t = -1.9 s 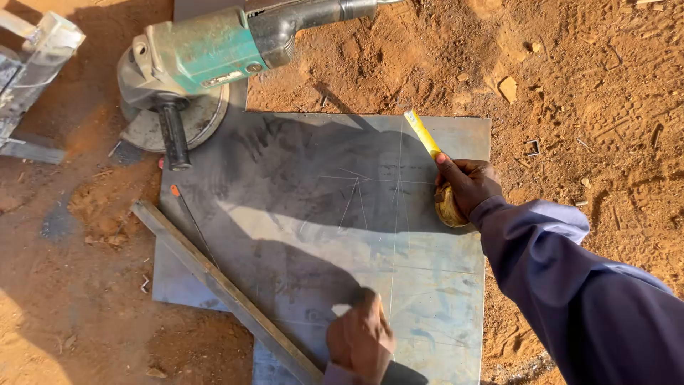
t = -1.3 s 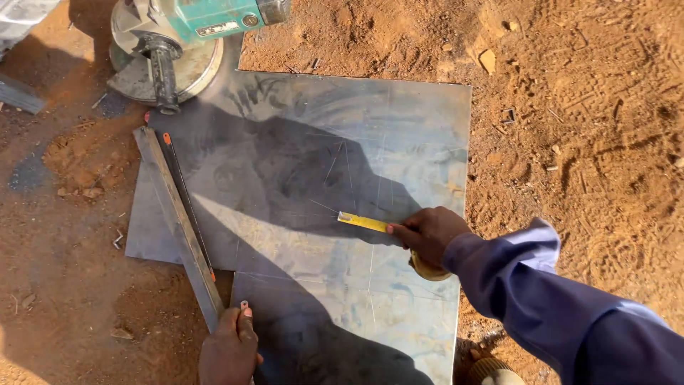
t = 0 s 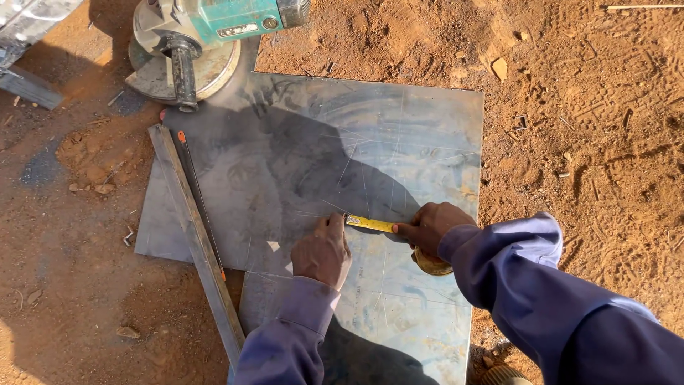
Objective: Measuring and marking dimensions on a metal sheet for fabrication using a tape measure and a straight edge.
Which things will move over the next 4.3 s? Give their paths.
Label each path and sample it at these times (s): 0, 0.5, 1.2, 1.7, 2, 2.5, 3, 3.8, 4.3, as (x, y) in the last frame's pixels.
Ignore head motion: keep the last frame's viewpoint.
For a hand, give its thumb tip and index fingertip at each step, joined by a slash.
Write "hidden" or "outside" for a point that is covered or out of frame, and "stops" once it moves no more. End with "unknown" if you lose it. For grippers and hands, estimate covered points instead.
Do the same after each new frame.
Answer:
yellow tape measure: (431, 260) (430, 262) (453, 258) (451, 260) (449, 262) (448, 257) (449, 262) (469, 249) (455, 177)
hacksaw blade scriber: (344, 227) (343, 225) (342, 223) (345, 228) (297, 328) (208, 305) (287, 302) (415, 216) (341, 143)
left hand: (340, 235)/(340, 230) (345, 243)/(341, 233) (341, 231)/(339, 233) (347, 254)/(349, 261) (298, 329)/(299, 334) (240, 295)/(208, 307) (287, 291)/(283, 298) (431, 234)/(433, 223) (364, 140)/(358, 139)
right hand: (394, 226)/(412, 247) (395, 224)/(413, 245) (431, 206)/(426, 217) (424, 213)/(426, 222) (426, 220)/(426, 226) (428, 217)/(425, 220) (431, 231)/(422, 228) (427, 255)/(397, 181) (419, 143)/(431, 165)

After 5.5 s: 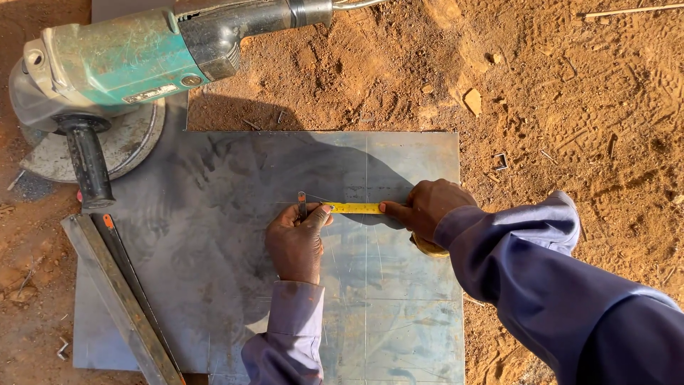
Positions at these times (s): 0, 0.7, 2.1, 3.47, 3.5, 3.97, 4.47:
yellow tape measure: (429, 243) (429, 243) (429, 295) (433, 348) stops
hacksaw blade scriber: (302, 210) (303, 209) (300, 237) (266, 322) (265, 322) outside (318, 295)
left hand: (327, 204)/(321, 205) (327, 202)/(321, 204) (327, 241)/(324, 244) (265, 322)/(278, 307) (263, 327)/(272, 306) (305, 317)/(307, 318) (320, 319)/(317, 311)
right hand: (385, 204)/(414, 226) (383, 205)/(413, 226) (376, 253)/(406, 277) (383, 302)/(414, 327) (383, 302)/(414, 327) (384, 299)/(418, 323) (382, 299)/(413, 326)

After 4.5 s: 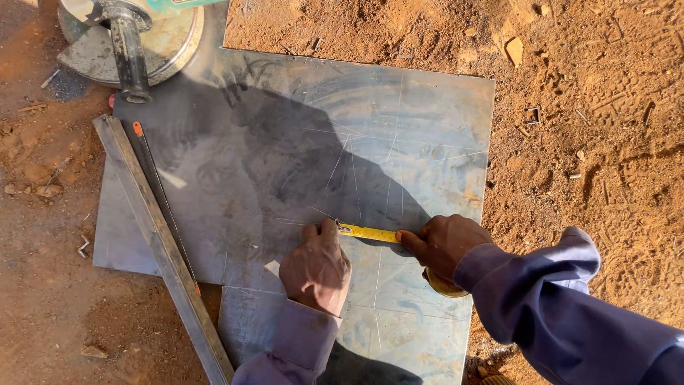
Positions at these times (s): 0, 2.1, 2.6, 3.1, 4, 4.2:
yellow tape measure: (444, 281) (393, 231) (393, 229) (390, 211) stops
square metal tube straight edge: (166, 251) (328, 216) (326, 209) (330, 176) (338, 175) (337, 178)
hacksaw blade scriber: (336, 227) hidden hidden hidden (361, 293) (359, 292)
right hand: (401, 232)/(427, 262) (341, 224)/(358, 136) (340, 217)/(360, 132) (342, 186)/(365, 107) (341, 192)/(366, 107) (341, 193)/(365, 107)

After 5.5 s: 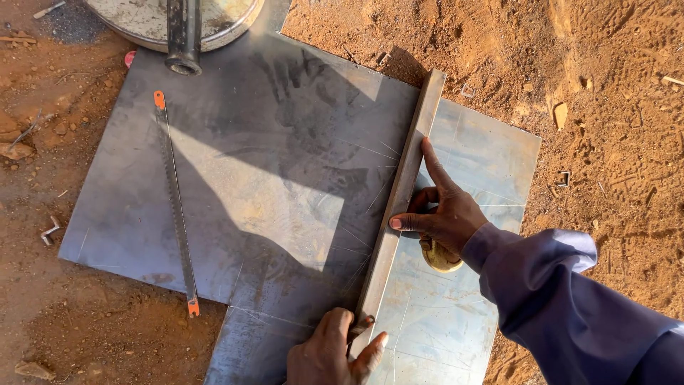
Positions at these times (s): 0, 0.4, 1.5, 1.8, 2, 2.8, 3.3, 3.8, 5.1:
yellow tape measure: (440, 255) (443, 256) (442, 251) (447, 252) (442, 256) (438, 284) (520, 308) (487, 285) outside
square metal tube straight edge: (393, 219) (394, 219) (388, 229) (389, 235) (384, 242) (381, 242) (281, 183) (282, 178) (303, 98)
hacksaw blade scriber: (361, 326) (379, 194) (339, 293) (330, 315) (336, 310) (363, 287) (282, 212) (282, 203) outside
left hand: (370, 329)/(351, 321) (370, 203)/(367, 217) (325, 362)/(332, 353) (307, 348)/(321, 326) (379, 193)/(377, 198) (379, 312)/(350, 297) (288, 219)/(262, 193) (282, 222)/(257, 189) outside
right hand: (392, 223)/(428, 139) (393, 228)/(429, 142) (394, 226)/(426, 142) (396, 228)/(428, 142) (395, 227)/(427, 140) (407, 236)/(438, 170) (490, 247)/(479, 250) (452, 241)/(454, 253) outside

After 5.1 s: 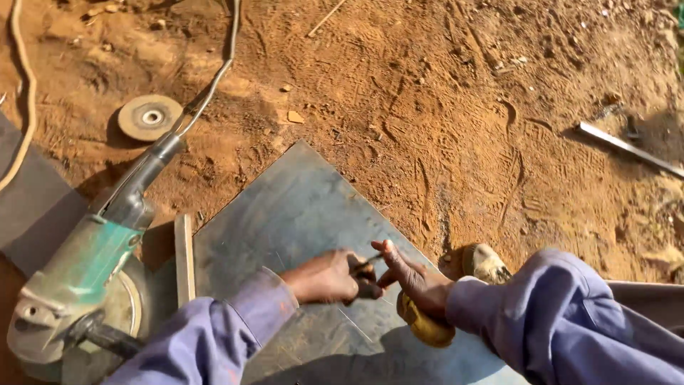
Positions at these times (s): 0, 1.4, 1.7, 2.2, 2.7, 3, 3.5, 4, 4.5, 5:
yellow tape measure: (425, 322) (388, 337) (387, 338) (383, 335) (381, 339) (381, 337) (380, 338) (378, 347) (391, 379) (395, 381)
hacksaw blade scriber: (369, 262) (317, 295) (316, 294) (334, 255) (352, 285) (356, 281) stops
left hand: (370, 297)/(372, 299) (338, 265)/(336, 261) (339, 265)/(336, 262) (336, 260)/(345, 269) (350, 288)/(347, 288) (355, 281)/(350, 287) (357, 279)/(350, 286) (356, 282)/(352, 287) (303, 321)/(303, 322) (356, 282)/(352, 286)
right hand: (382, 246)/(373, 256) (371, 295)/(369, 315) (371, 292)/(371, 315) (372, 289)/(374, 314) (371, 291)/(372, 313) (370, 291)/(374, 316) (370, 291)/(373, 313) (367, 306)/(370, 322) (368, 343)/(384, 357) (369, 341)/(386, 361)

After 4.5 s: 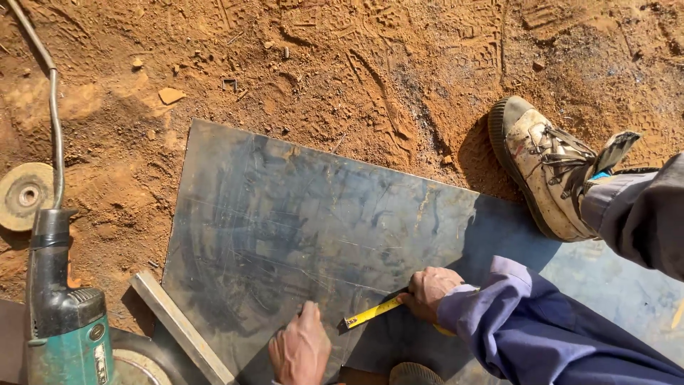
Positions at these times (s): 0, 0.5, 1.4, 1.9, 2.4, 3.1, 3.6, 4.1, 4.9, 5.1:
yellow tape measure: (438, 321) (443, 322) (419, 215) (411, 294) (394, 289) (391, 293) (386, 295) (397, 264) (339, 226) (344, 224)
hacksaw blade scriber: (349, 243) (349, 243) (326, 380) outside (293, 250) (294, 248) (292, 249) (293, 352) (278, 356) (277, 359)
left hand: (313, 315)/(315, 315) (350, 247)/(348, 253) (289, 331)/(294, 332) (277, 335)/(290, 342) (313, 243)/(308, 243) (314, 241)/(310, 241) (313, 241)/(308, 241) (269, 303)/(281, 306) (277, 347)/(288, 352) (273, 349)/(283, 353)
right hand: (398, 296)/(423, 299) (398, 294)/(426, 304) (379, 238)/(406, 229) (364, 261)/(378, 278) (355, 254)/(366, 270) (352, 250)/(369, 272) (349, 253)/(367, 275) (362, 260)/(369, 261) (310, 250)/(334, 234) (313, 248)/(337, 233)

